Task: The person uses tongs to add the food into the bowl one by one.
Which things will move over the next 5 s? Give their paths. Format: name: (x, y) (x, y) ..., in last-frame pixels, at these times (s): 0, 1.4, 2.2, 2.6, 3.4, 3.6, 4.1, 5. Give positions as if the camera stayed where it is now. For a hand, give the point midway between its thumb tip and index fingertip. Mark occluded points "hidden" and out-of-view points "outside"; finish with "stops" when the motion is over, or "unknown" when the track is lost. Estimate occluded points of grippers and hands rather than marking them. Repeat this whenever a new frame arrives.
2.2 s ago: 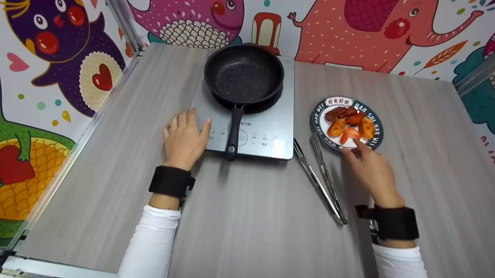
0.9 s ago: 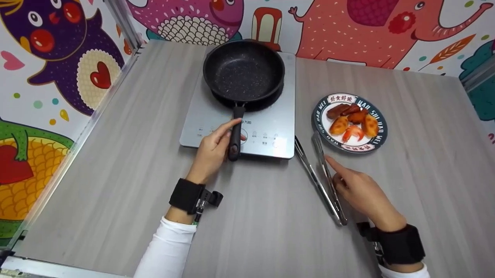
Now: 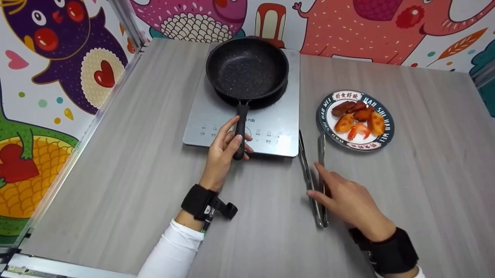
metal tongs: (315, 179) (334, 158) (359, 140) (364, 128) (389, 112) (379, 116) (377, 132) (373, 138)
right hand: (311, 182) (349, 176) (371, 159) (377, 146) (385, 127) (376, 129) (376, 139) (371, 144)

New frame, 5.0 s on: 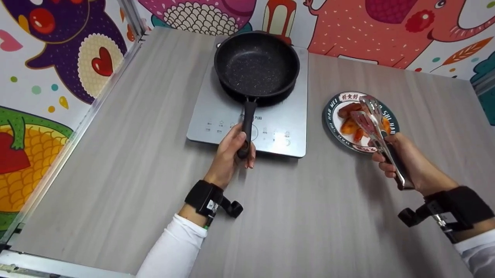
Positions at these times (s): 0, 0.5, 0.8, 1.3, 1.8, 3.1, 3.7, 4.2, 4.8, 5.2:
metal tongs: (383, 141) (383, 136) (378, 137) (373, 133) (371, 130) (372, 136) (374, 139) (375, 135) (360, 117) (348, 106)
brown rectangular piece of meat: (348, 110) (348, 110) (348, 110) (348, 110) (346, 102) (343, 102) (346, 103) (349, 95) (333, 77) (321, 66)
right hand: (380, 148) (376, 141) (370, 137) (367, 134) (365, 132) (367, 138) (370, 140) (370, 135) (356, 120) (345, 109)

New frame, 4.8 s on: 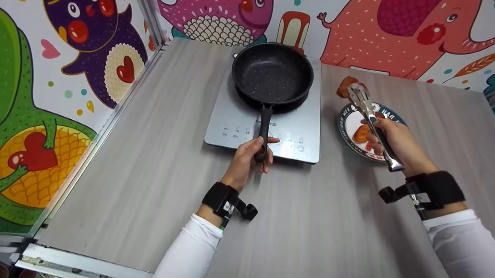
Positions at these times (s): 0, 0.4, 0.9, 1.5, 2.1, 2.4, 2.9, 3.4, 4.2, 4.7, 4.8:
metal tongs: (374, 125) (362, 114) (344, 104) (324, 95) (290, 87) (284, 88) (279, 91) (280, 90) (300, 96) (317, 114) (323, 116)
brown rectangular piece of meat: (346, 86) (334, 76) (315, 67) (293, 64) (259, 66) (254, 68) (250, 71) stops
right hand: (369, 127) (359, 117) (339, 107) (318, 98) (287, 91) (280, 91) (275, 96) (276, 97) (298, 103) (312, 119) (319, 121)

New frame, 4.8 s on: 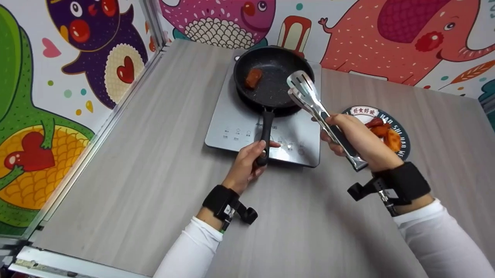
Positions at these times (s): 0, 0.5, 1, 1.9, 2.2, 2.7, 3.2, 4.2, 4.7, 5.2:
metal tongs: (325, 120) (362, 136) (393, 146) (417, 143) (411, 147) (412, 157) (411, 164) (393, 162) (384, 159) (377, 157)
orange chicken wing: hidden hidden (366, 137) (366, 137) (366, 137) (366, 137) (366, 137) (366, 137) (358, 129) (359, 125)
right hand: (322, 125) (361, 141) (390, 151) (412, 145) (407, 147) (406, 155) (405, 161) (385, 163) (375, 153) (371, 152)

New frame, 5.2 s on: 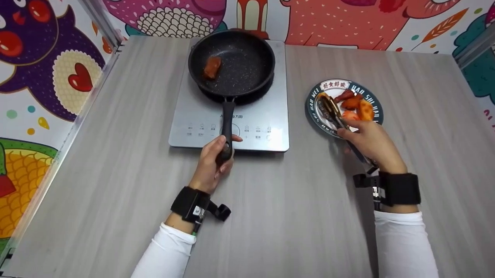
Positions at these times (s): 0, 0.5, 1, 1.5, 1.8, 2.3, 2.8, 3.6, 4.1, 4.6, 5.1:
metal tongs: (346, 132) (348, 130) (350, 129) (350, 125) (348, 123) (336, 113) (315, 98) (284, 77) (264, 71) (249, 69) (246, 69)
orange chicken wing: (324, 102) (325, 101) (325, 98) (325, 90) (322, 86) (306, 73) (279, 58) (246, 48) (229, 51) (217, 53) (215, 54)
right hand: (340, 128) (341, 130) (344, 129) (346, 126) (343, 124) (332, 114) (309, 99) (278, 80) (258, 76) (242, 73) (240, 72)

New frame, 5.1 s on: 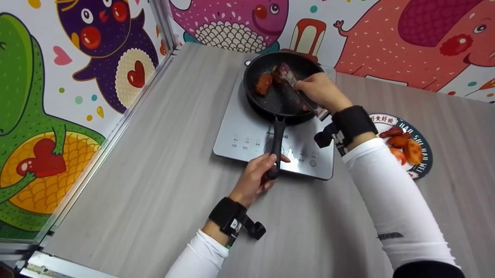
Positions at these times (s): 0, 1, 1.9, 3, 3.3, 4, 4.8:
metal tongs: (301, 92) (302, 94) (313, 99) (349, 134) (360, 145) (379, 162) (414, 157)
right hand: (295, 94) (296, 99) (308, 105) (344, 136) (355, 147) (374, 166) (409, 159)

